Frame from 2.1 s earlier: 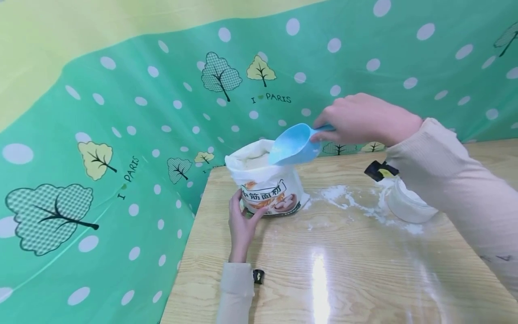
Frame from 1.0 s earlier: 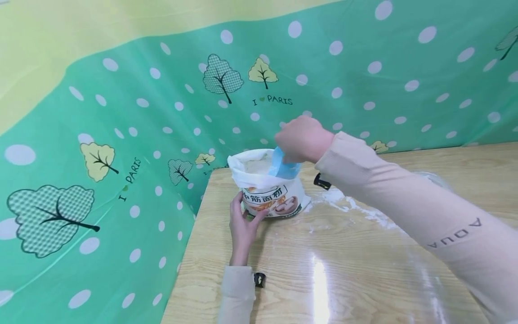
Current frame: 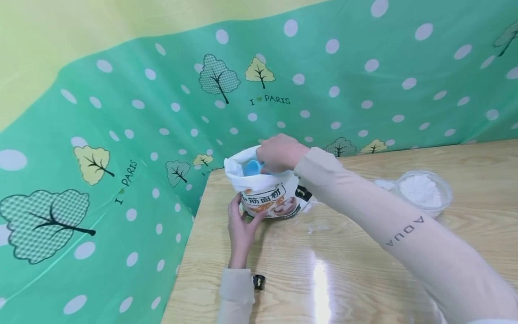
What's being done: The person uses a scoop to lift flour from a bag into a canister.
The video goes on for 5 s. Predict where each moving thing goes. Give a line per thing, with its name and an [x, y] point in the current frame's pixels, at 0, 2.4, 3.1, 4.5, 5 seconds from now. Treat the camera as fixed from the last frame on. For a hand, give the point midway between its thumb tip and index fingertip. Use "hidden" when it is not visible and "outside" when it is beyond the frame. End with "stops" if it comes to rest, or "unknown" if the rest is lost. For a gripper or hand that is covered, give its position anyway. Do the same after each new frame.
light blue plastic scoop: [254, 167] hidden [267, 158] [288, 165] [281, 171]

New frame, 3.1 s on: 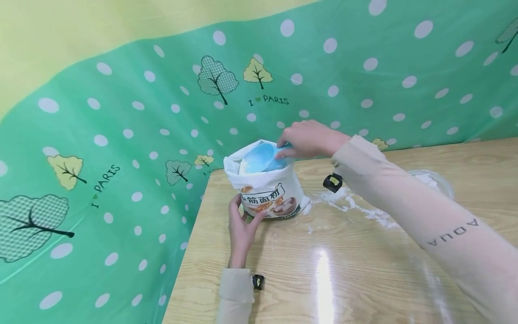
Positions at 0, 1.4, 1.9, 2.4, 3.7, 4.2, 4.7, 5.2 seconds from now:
light blue plastic scoop: [265, 158] [285, 166] [278, 172] hidden [272, 159] [278, 156] [296, 150] [327, 146]
right hand: [275, 156] [288, 159] [278, 151] unknown

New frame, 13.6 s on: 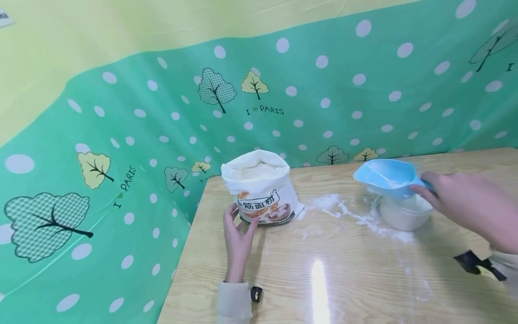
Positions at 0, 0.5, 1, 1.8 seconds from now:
light blue plastic scoop: [392, 179] [364, 198] [344, 207] [339, 216]
left hand: [243, 211] [245, 216] [253, 223] [272, 230]
right hand: [423, 194] [388, 215] [365, 226] [359, 237]

